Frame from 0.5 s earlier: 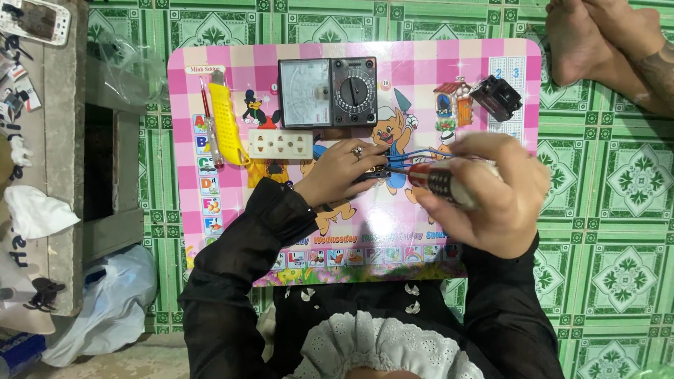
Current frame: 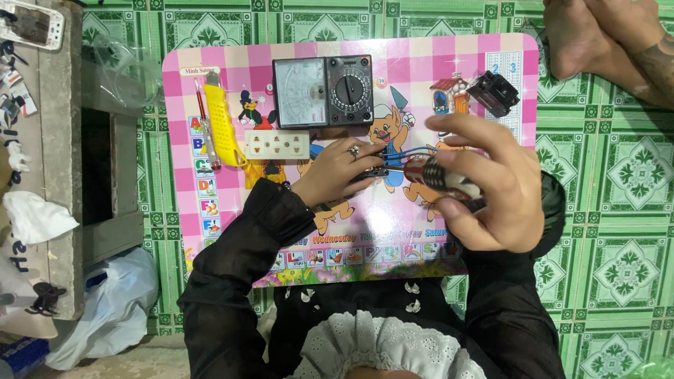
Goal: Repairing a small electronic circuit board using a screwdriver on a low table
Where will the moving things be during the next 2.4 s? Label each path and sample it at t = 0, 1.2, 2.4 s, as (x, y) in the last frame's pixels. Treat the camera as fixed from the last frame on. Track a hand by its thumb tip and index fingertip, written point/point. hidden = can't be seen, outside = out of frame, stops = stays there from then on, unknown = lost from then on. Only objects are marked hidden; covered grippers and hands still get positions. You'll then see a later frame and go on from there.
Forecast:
screwdriver with red, black and white handle: (434, 174) (457, 174) (454, 169)
right hand: (437, 193)/(448, 153) (429, 207)/(459, 148) (430, 206)/(458, 149)

